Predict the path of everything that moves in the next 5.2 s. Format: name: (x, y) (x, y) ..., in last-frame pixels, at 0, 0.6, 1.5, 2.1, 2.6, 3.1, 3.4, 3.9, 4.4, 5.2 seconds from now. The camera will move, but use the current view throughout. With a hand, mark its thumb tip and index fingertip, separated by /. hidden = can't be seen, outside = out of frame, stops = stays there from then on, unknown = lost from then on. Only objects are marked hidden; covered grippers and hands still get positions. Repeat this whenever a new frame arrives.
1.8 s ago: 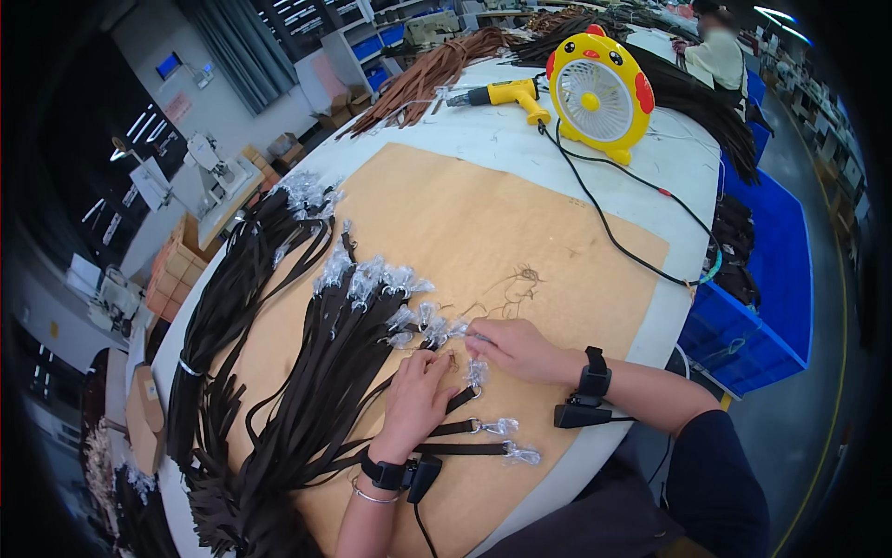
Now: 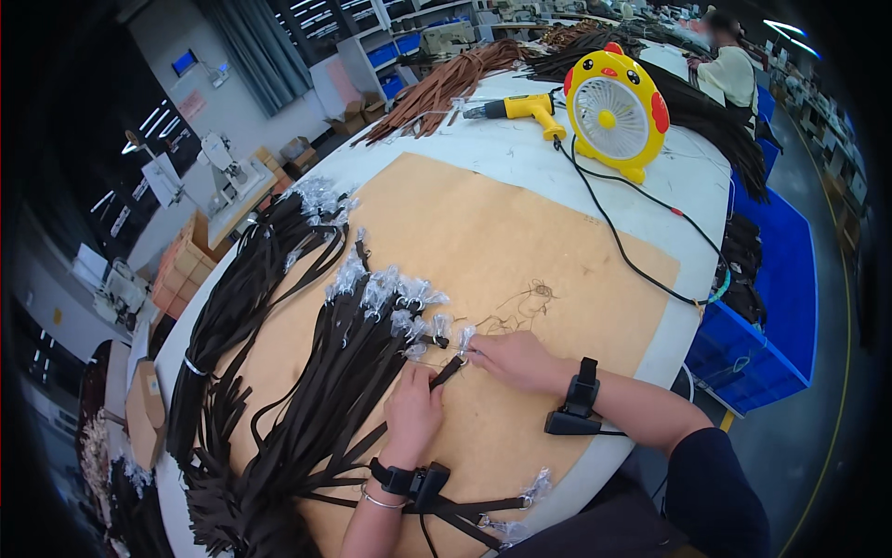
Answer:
small metal thread snips: (474, 350) (481, 354) (491, 359) (493, 356) (478, 371) (477, 378) (476, 379) (479, 374) (474, 377) (481, 361)
dark strap with metal clip: (443, 375) (447, 395) (461, 383) (455, 389) (460, 387) (463, 388) (461, 390) (459, 387) (458, 390) (449, 395)
left hand: (440, 391)/(433, 372) (438, 396)/(431, 392) (471, 383)/(465, 374) (439, 387)/(434, 375) (459, 386)/(460, 381) (462, 387)/(460, 384) (457, 385)/(456, 381) (454, 384)/(451, 381) (454, 382)/(452, 379) (410, 361)/(416, 352)
right hand: (471, 359)/(478, 352) (434, 374)/(451, 363) (484, 364)/(483, 356) (482, 360)/(483, 356) (484, 381)/(484, 365) (488, 390)/(486, 374) (495, 385)/(495, 379) (491, 384)/(490, 376) (482, 389)/(488, 380) (482, 372)/(481, 360)

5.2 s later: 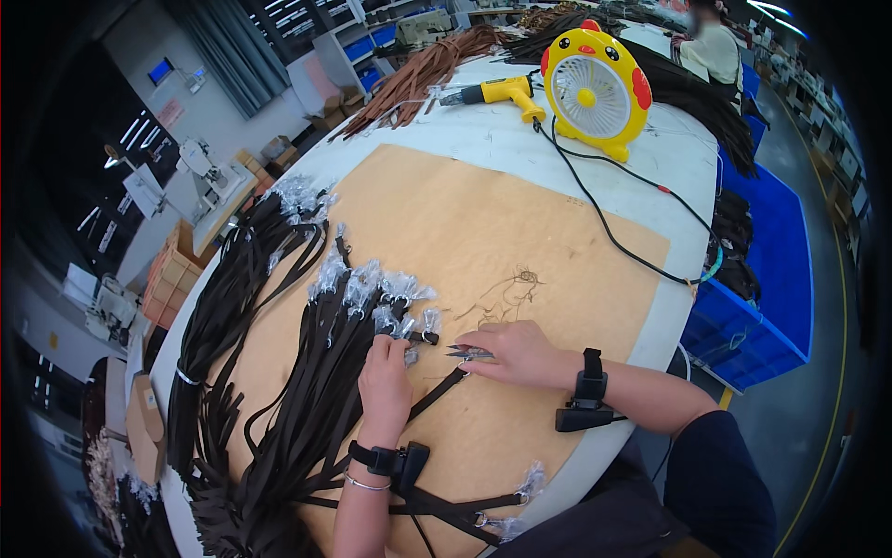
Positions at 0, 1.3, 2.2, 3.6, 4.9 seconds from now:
small metal thread snips: (470, 353) (499, 365) (443, 336) (477, 387) (472, 388)
dark strap with metal clip: (439, 391) (464, 390) (464, 393) (459, 397) (457, 400)
left hand: (398, 358)/(404, 348) (467, 396)/(458, 385) (474, 399)/(468, 383) (458, 391)/(454, 389) (453, 390)/(450, 388)
right hand: (471, 365)/(470, 352) (494, 377)/(496, 367) (443, 351)/(451, 346) (490, 398)/(484, 383) (484, 400)/(479, 389)

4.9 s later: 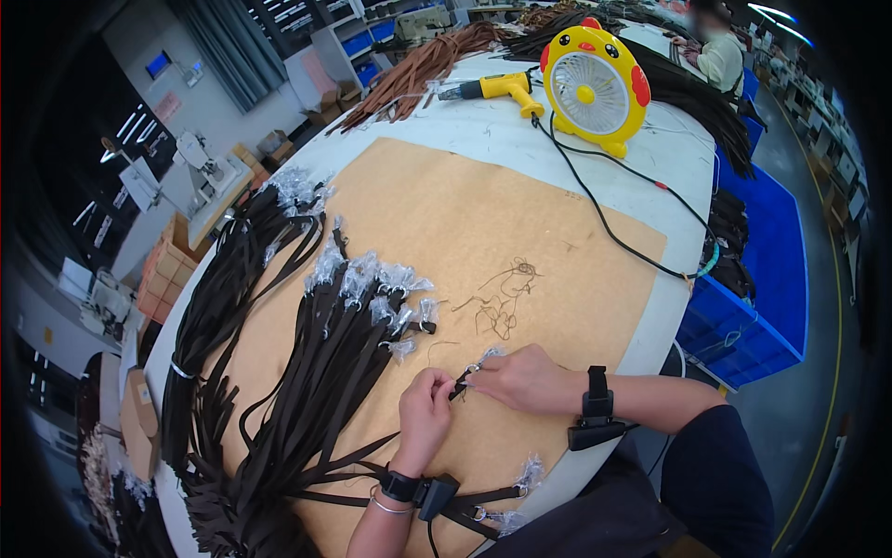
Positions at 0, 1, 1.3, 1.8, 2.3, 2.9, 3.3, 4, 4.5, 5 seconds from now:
small metal thread snips: (470, 381) (505, 316) (499, 299) (488, 270) (498, 268) (475, 348) (475, 351) (455, 365) stops
dark strap with metal clip: (454, 392) (417, 364) (378, 360) (459, 423) stops
dark strap with metal clip: hidden hidden hidden hidden (375, 347) (445, 378) (444, 385) stops
left hand: (449, 383)/(447, 380) (406, 380)/(402, 364) (377, 379)/(367, 363) (431, 395)/(427, 378) (386, 351)/(373, 341) (453, 383)/(447, 368) (441, 378)/(436, 376) stops
right hand: (481, 393)/(476, 381) (512, 333)/(508, 313) (452, 405)/(428, 397) (485, 282)/(479, 269) (487, 276)/(481, 271) (467, 365)/(463, 355) (469, 367)/(467, 359) (463, 375)/(454, 358) (470, 384)/(473, 374) (470, 382)/(471, 375)

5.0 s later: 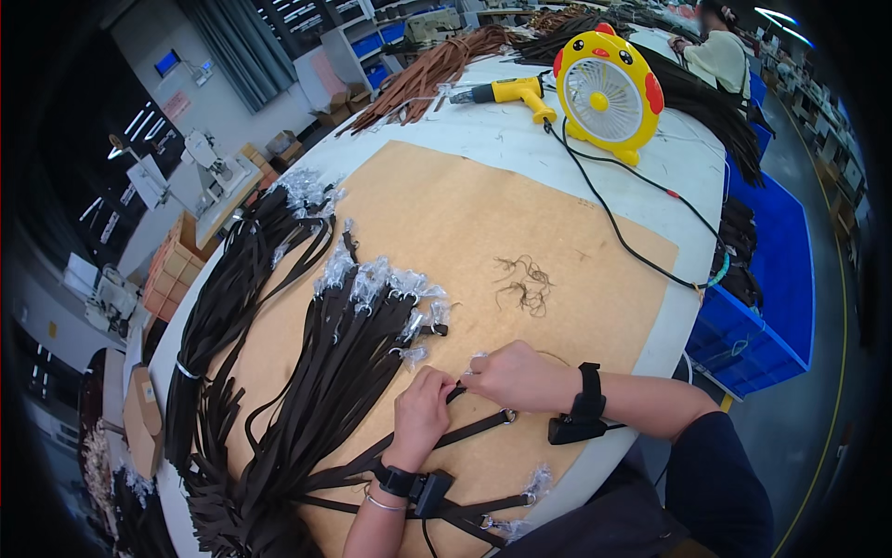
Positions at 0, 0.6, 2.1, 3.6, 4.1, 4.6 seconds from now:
small metal thread snips: (468, 375) (462, 377) (464, 376) (449, 388) (474, 357) (472, 358)
dark strap with metal clip: (453, 395) (447, 395) (451, 395) (431, 400) (433, 399) (446, 389)
left hand: (448, 387)/(446, 384) (442, 384)/(439, 383) (447, 389)/(448, 387) (424, 383)/(421, 384) (395, 382)/(396, 371) (441, 400)/(432, 392)
right hand: (478, 390)/(480, 384) (469, 395)/(464, 381) (470, 395)/(473, 384) (456, 397)/(455, 381) (480, 369)/(483, 355) (480, 369)/(478, 351)

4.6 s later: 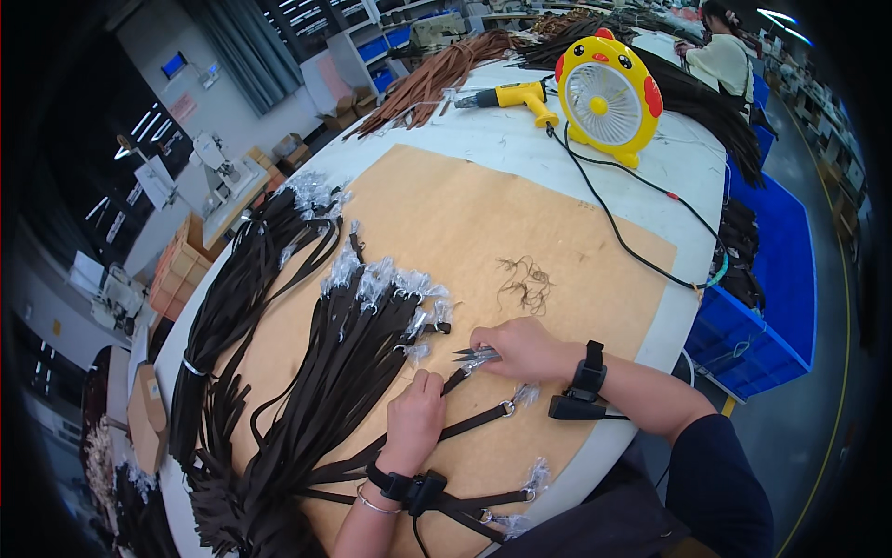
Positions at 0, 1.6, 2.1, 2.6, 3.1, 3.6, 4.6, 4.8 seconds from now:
small metal thread snips: (475, 354) (464, 375) (463, 370) (459, 377) (459, 378) (468, 361) (513, 257) (471, 329)
dark strap with metal clip: (450, 385) (448, 380) (446, 378) (444, 379) (443, 381) (440, 383) (449, 415) (449, 415)
left hand: (445, 396)/(436, 388) (449, 380)/(442, 379) (447, 382)/(444, 379) (447, 387)/(444, 383) (443, 383)/(440, 382) (433, 379)/(433, 373) (406, 380)/(401, 365) (406, 382)/(398, 364)
right hand: (483, 365)/(481, 348) (473, 385)/(468, 371) (470, 384)/(466, 372) (471, 386)/(463, 372) (467, 387)/(469, 378) (461, 372)/(463, 359) (504, 265)/(500, 276) (465, 335)/(464, 350)

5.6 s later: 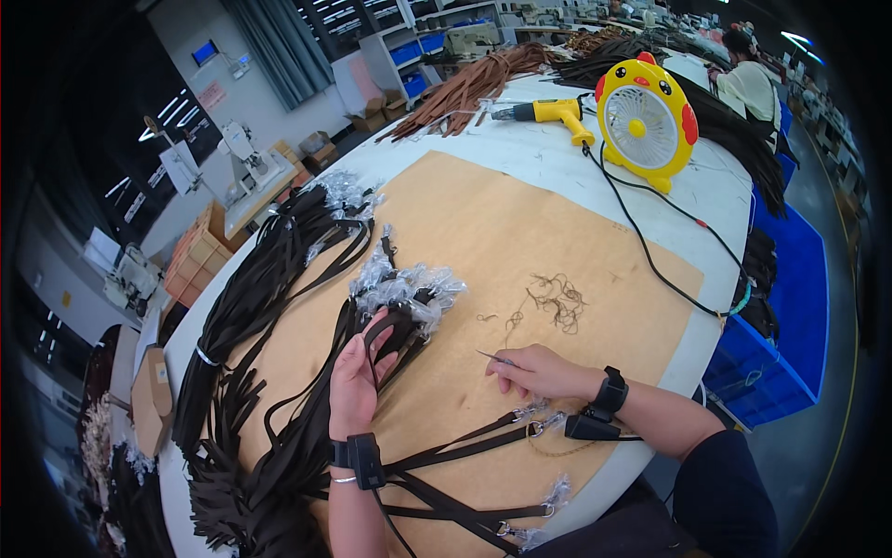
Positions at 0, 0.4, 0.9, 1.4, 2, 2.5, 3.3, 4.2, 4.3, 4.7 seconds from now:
small metal thread snips: (502, 361) (514, 325) (519, 317) (527, 313) hidden hidden (563, 280) (531, 353) stops
dark strap with metal clip: hidden (476, 384) (473, 373) (470, 363) (490, 360) (507, 369) (510, 354) (513, 359) stops
left hand: (354, 331)/(382, 328) (468, 401)/(474, 403) (427, 322)/(428, 317) (466, 364)/(469, 349) (478, 388)/(492, 357) (483, 389)/(497, 371) (517, 358)/(508, 343) (509, 353)/(505, 350) (508, 354)/(504, 349) (515, 365)/(520, 338)
right hand: (496, 368)/(493, 378) (510, 333)/(500, 342) (512, 322)/(502, 328) (520, 313)/(510, 317) (467, 333)/(475, 323) (481, 322)/(489, 309) (554, 294)/(554, 304) (540, 361)/(536, 349) (541, 360)/(537, 349) (536, 367)/(530, 354)

